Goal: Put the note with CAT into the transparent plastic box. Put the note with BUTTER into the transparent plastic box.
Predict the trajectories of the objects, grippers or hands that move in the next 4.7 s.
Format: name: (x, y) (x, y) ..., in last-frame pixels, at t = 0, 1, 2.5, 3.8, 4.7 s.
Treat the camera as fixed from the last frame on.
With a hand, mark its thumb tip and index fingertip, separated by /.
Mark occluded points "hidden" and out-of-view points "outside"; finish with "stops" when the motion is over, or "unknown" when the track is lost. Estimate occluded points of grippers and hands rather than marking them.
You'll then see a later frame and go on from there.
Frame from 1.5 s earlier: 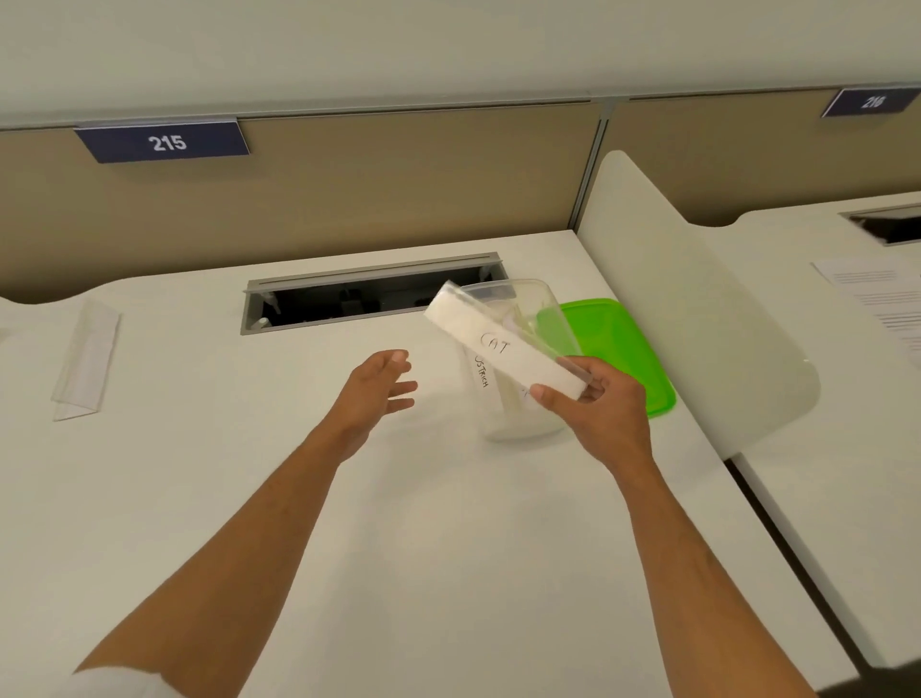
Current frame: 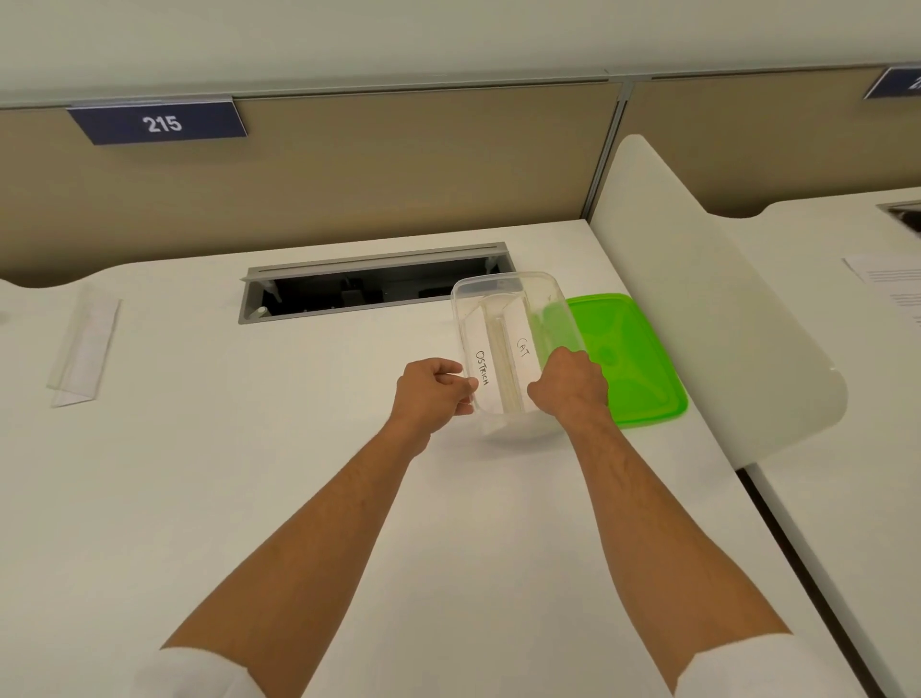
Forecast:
BUTTER note in clear holder: (85, 347) (85, 347) (69, 342) (275, 397) (400, 402)
left hand: (472, 384)/(458, 375) (271, 423)/(262, 412) (57, 380)/(71, 387) (171, 423)/(190, 425) (293, 361)/(331, 381)
right hand: (538, 388)/(554, 378) (323, 375)/(360, 339) (229, 431)/(272, 393) (342, 382)/(357, 360) (484, 388)/(486, 394)

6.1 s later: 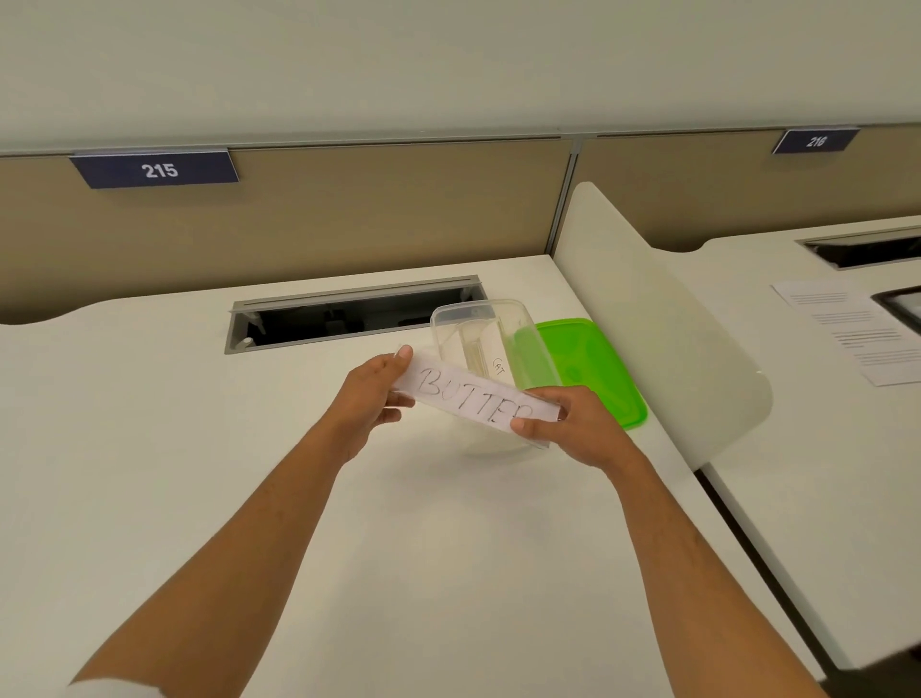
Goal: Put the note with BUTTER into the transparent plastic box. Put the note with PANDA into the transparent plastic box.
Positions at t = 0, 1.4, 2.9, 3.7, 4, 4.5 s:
BUTTER note in clear holder: (473, 396) (464, 373) stops
left hand: (404, 347)/(416, 365) (450, 398)/(438, 382) (53, 474)/(44, 452) outside outside outside
right hand: (513, 423)/(508, 401) (477, 407)/(497, 396) (125, 445)/(173, 404) (99, 450)/(144, 409) stops

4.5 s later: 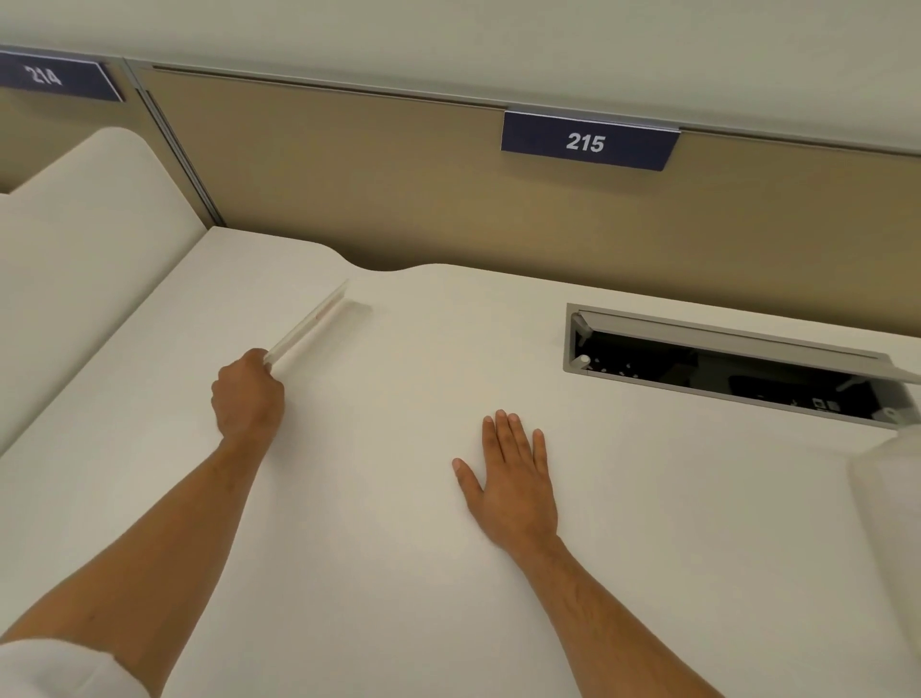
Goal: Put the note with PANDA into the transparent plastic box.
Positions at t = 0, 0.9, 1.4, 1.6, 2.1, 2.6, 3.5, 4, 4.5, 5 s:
PANDA paper note: (305, 325) (547, 471) (623, 530) (667, 557) (793, 627) outside outside outside outside outside
clear acrylic holder for PANDA note: (307, 328) (546, 481) (617, 536) (656, 561) (782, 621) (845, 643) (874, 687) outside (662, 653) (654, 666)
left hand: (253, 376)/(268, 378) (446, 498)/(468, 476) (523, 568)/(524, 504) (567, 609)/(544, 518) (698, 646)/(672, 569) (780, 681)/(717, 577) (802, 676)/(743, 595) (669, 647)/(644, 650) (569, 623)/(571, 653) (550, 625)/(562, 662)
right hand: (462, 460)/(493, 417) (636, 450)/(623, 460) (720, 536)/(704, 532) (773, 575)/(753, 567) (901, 673)/(878, 638) outside outside outside/(844, 683) outside outside

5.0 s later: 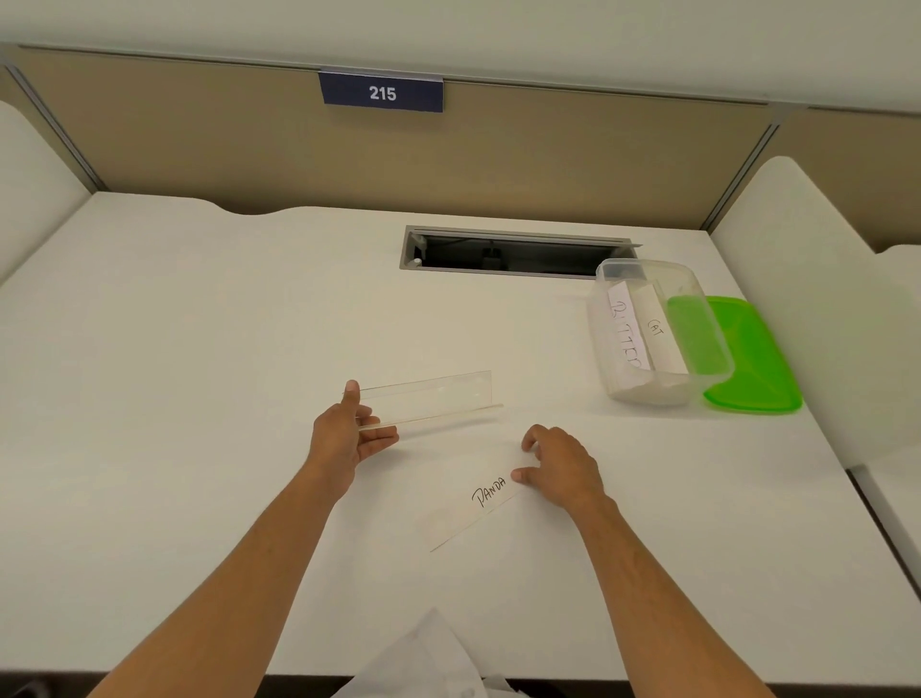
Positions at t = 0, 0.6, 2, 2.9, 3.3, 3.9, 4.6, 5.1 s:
PANDA paper note: (486, 495) (484, 485) (463, 402) (472, 389) (487, 380) (559, 360) (644, 290) (684, 302)
clear acrylic holder for PANDA note: (426, 402) (425, 405) (459, 392) (472, 390) (486, 380) (554, 363) (636, 293) (678, 305)
left hand: (354, 384)/(371, 413) (357, 386)/(372, 417) (421, 386)/(413, 388) (431, 387)/(426, 371) (430, 384)/(434, 361) (503, 343)/(507, 337) (623, 305)/(612, 287) (690, 334)/(684, 273)
right hand: (512, 471)/(526, 448) (515, 468)/(522, 449) (514, 404)/(501, 400) (541, 399)/(552, 386) (556, 398)/(560, 377) (623, 349)/(616, 354) (696, 300)/(689, 318) (675, 271)/(672, 292)

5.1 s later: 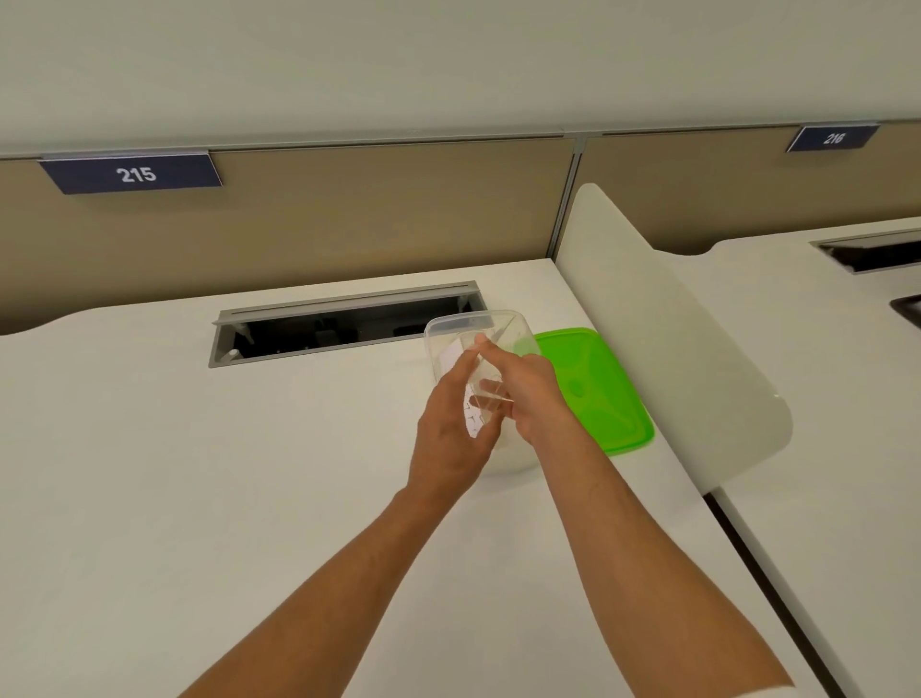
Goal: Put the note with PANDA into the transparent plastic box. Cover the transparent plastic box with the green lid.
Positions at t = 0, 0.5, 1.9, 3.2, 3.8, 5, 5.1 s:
PANDA paper note: (482, 379) (479, 374) (460, 392) (460, 392) hidden hidden hidden
clear acrylic holder for PANDA note: (482, 379) (482, 377) (464, 393) (464, 393) hidden hidden hidden
green plastic lid: (587, 389) (587, 389) (580, 390) (529, 326) (500, 371) (495, 378) (493, 381)
left hand: (500, 410)/(473, 348) (458, 394)/(439, 372) (447, 400)/(429, 379) (449, 400)/(430, 378) (435, 396)/(432, 377) (445, 393)/(435, 394) (445, 397)/(436, 400)
right hand: (475, 339)/(489, 355) (481, 370)/(488, 362) (611, 398)/(634, 394) (573, 385)/(564, 343) (446, 427)/(462, 387) (536, 379)/(553, 381) (533, 379)/(551, 377)

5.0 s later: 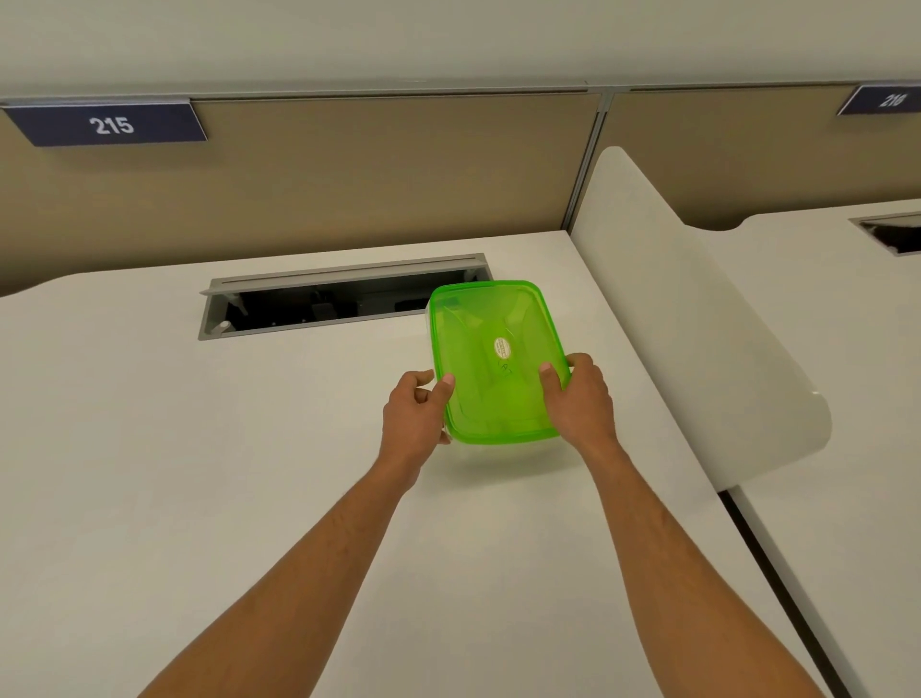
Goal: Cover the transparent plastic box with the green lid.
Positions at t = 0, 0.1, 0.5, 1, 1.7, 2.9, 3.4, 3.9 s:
left hand: (445, 377)/(435, 377) (445, 381)/(437, 383) (443, 372)/(435, 385) (418, 298)/(427, 329) (436, 287)/(433, 308) (447, 350)/(432, 390) (448, 367)/(431, 401) (449, 367)/(429, 400)
right hand: (545, 364)/(563, 366) (542, 364)/(561, 362) (546, 348)/(560, 357) (533, 278)/(534, 311) (523, 281)/(527, 302) (556, 342)/(565, 370) (564, 350)/(572, 393) (567, 352)/(575, 382)

